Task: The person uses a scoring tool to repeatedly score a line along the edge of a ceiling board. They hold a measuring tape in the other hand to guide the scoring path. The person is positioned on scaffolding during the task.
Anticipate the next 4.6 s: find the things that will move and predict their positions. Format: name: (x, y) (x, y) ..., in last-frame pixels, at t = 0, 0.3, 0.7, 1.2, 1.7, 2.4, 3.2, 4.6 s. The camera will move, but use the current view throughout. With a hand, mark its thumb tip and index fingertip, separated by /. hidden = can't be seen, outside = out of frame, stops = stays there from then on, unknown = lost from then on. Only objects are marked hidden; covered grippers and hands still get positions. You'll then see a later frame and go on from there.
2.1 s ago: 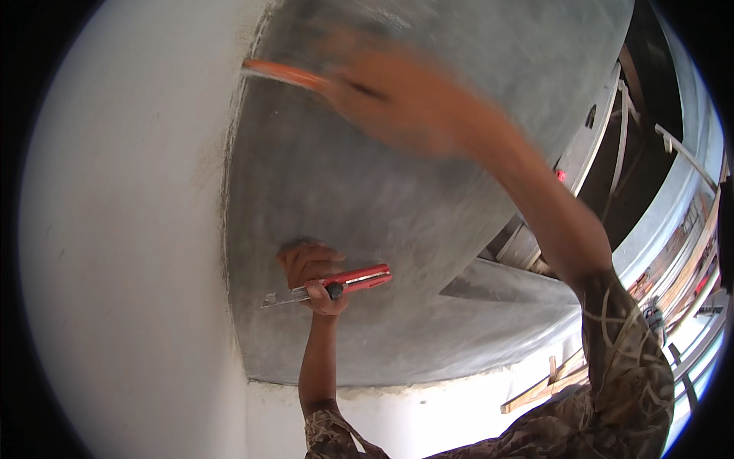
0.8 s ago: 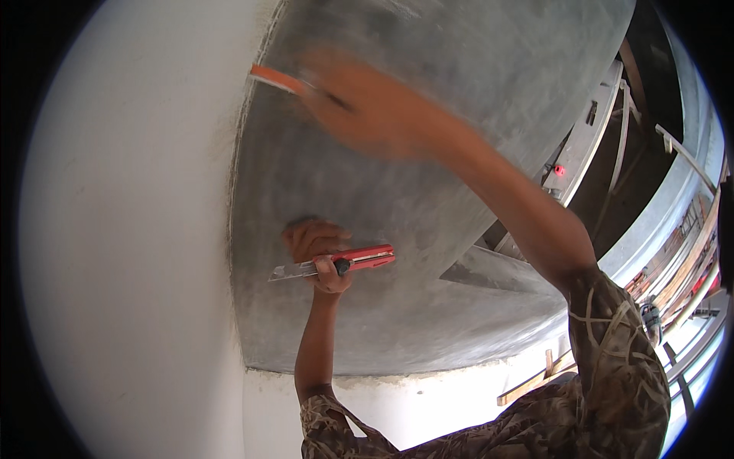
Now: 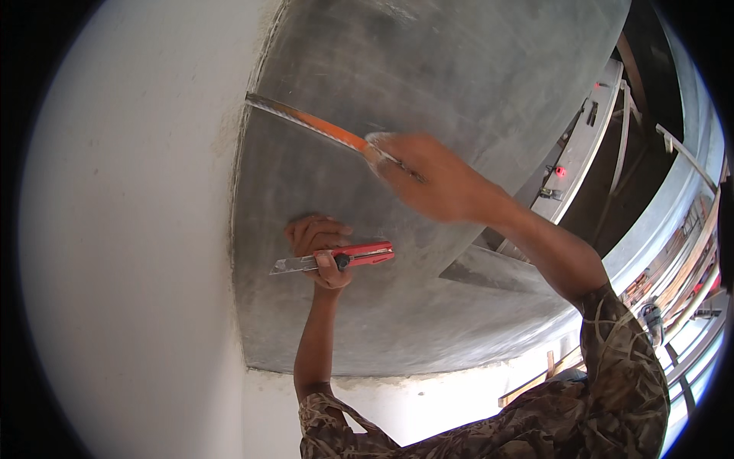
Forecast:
orange hacksaw blade: (305, 119) (259, 92) (286, 118) (303, 133) (308, 146) (373, 98) (370, 77) (278, 31)
right hand: (369, 149)/(389, 165) (269, 105)/(297, 117) (334, 140)/(354, 150) (367, 166)/(386, 183) (375, 176)/(396, 192) (482, 154)/(474, 165) (475, 104)/(477, 125) (304, 38)/(319, 59)

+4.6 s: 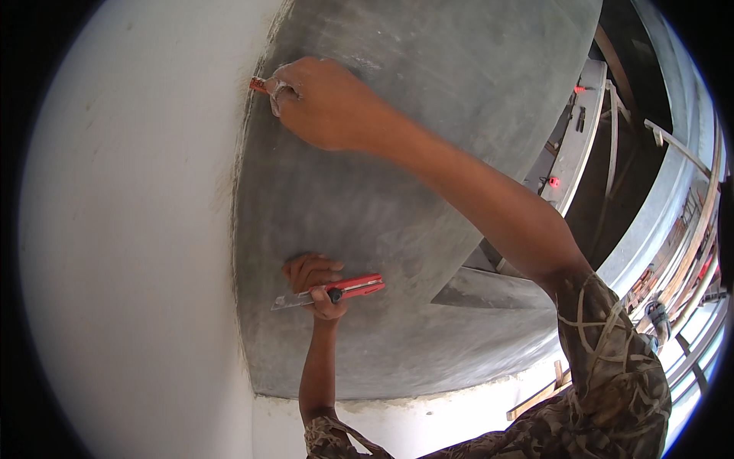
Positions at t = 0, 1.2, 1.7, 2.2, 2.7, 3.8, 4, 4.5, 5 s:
orange hacksaw blade: (258, 85) (302, 83) (302, 87) (282, 88) (257, 151) (298, 137) (302, 142) (253, 105) (267, 110)
red utility knife: (336, 291) (334, 293) (338, 290) (337, 290) (342, 303) (344, 292) (351, 297) (363, 282) (357, 279)
left hand: (318, 283)/(337, 282) (319, 283)/(333, 282) (322, 281)/(337, 282) (310, 292)/(334, 275) (312, 304)/(338, 278) (318, 293)/(342, 272) (326, 296)/(348, 277) (333, 283)/(359, 262) (328, 282)/(351, 262)
right hand: (282, 91)/(298, 110) (378, 106)/(385, 112) (375, 118)/(382, 127) (315, 103)/(327, 114) (294, 172)/(296, 168) (368, 158)/(366, 157) (382, 169)/(373, 166) (293, 131)/(293, 131) (308, 129)/(312, 130)

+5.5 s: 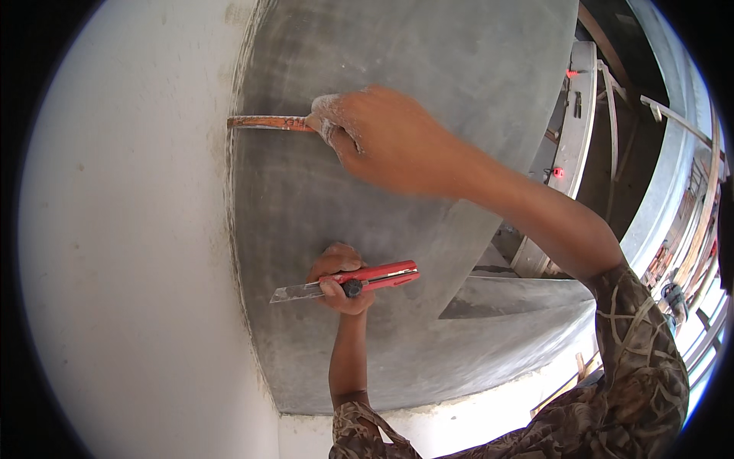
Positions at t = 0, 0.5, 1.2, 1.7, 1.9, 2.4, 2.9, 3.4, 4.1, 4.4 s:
orange hacksaw blade: (268, 122) (516, 186) (399, 104) (341, 51) (332, 30) (346, 50) (331, 30) (336, 17) (304, 11) (380, 95)
red utility knife: (352, 282) (351, 282) (350, 276) (347, 275) (348, 274) (349, 271) (350, 266) (346, 269) stops
left hand: (325, 282)/(348, 265) (322, 286)/(345, 266) (322, 281)/(343, 262) (321, 274)/(341, 259) (321, 275)/(342, 260) (322, 270)/(340, 256) (323, 264)/(344, 252) (321, 269)/(340, 256) (314, 276)/(335, 259) (319, 275)/(337, 262)
right hand: (347, 132)/(347, 132) (561, 221)/(557, 217) (488, 142)/(480, 147) (429, 75)/(421, 86) (417, 64)/(414, 74) (435, 84)/(429, 92) (409, 67)/(394, 74) (421, 53)/(403, 57) (327, 16)/(312, 39) (297, 23)/(283, 49)

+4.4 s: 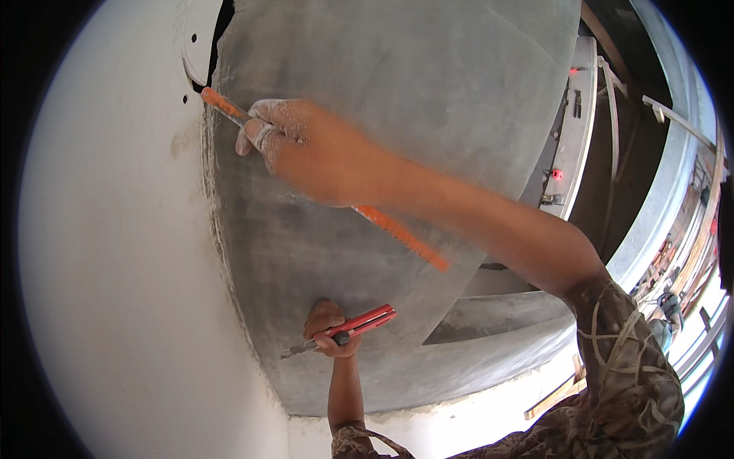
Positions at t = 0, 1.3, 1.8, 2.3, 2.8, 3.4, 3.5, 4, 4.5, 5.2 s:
orange hacksaw blade: (358, 208) (359, 148) (341, 121) (268, 109) (259, 99) (243, 104) (220, 100) (220, 96) (245, 110) (249, 123)
left hand: (321, 338)/(335, 320) (322, 338)/(333, 321) (330, 337)/(334, 321) (333, 337)/(337, 321) (334, 334)/(338, 319) (333, 329)/(340, 316) (326, 332)/(339, 318) stops
right hand: (262, 132)/(255, 160) (247, 118)/(270, 134) (223, 107)/(250, 129) (291, 101)/(302, 141) (319, 112)/(350, 134) (288, 117)/(304, 131) (253, 124)/(278, 137) (250, 106)/(286, 127) (302, 130)/(315, 149) (307, 162)/(308, 179)

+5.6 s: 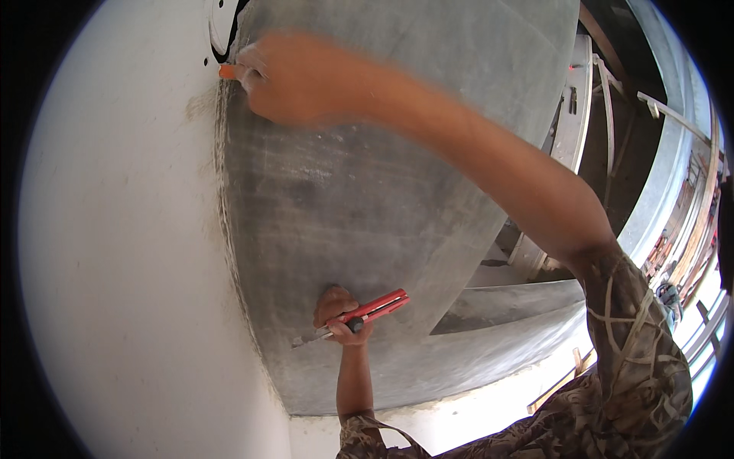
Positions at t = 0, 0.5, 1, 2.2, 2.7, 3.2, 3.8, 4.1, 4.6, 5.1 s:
orange hacksaw blade: (228, 72) (290, 92) (287, 112) hidden (292, 109) (225, 95) (276, 117) (270, 111) (241, 98) (252, 111)
red utility knife: (356, 318) (361, 308) (355, 312) (361, 309) (356, 312) (339, 350) stops
left hand: (337, 321)/(350, 303) (346, 308)/(354, 294) (336, 314)/(349, 297) (351, 315)/(357, 296) (355, 315)/(348, 304) (325, 351)/(333, 343) stops
right hand: (259, 78)/(278, 89) (363, 120)/(372, 129) (353, 141)/(367, 151) (238, 95)/(266, 104) (366, 132)/(385, 150) (248, 100)/(265, 113) (340, 134)/(359, 151) (334, 125)/(352, 144) (265, 114)/(289, 117) (285, 121)/(316, 129)

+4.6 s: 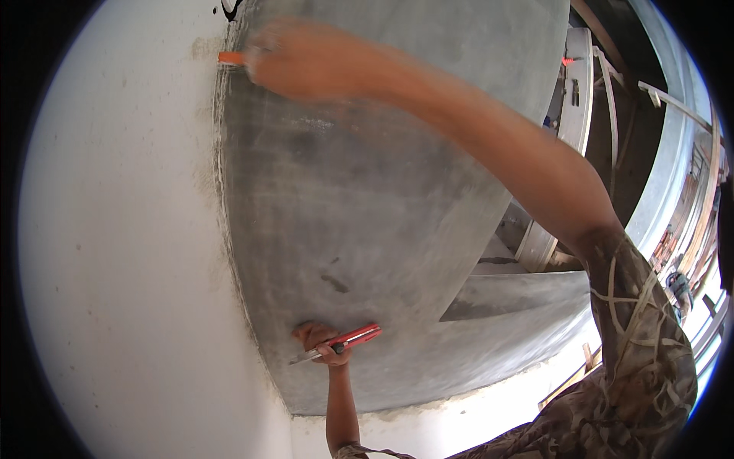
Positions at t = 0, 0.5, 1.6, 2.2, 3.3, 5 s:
orange hacksaw blade: (232, 59) (242, 74) (234, 94) (222, 93) (255, 112) (334, 349)
red utility knife: (339, 343) (337, 342) (336, 343) (338, 342) (338, 343) (357, 350)
right hand: (254, 71)/(279, 78) (274, 80)/(307, 93) (272, 105)/(282, 114) (258, 102)/(289, 107) (310, 132)/(335, 142) (237, 64)/(232, 50)

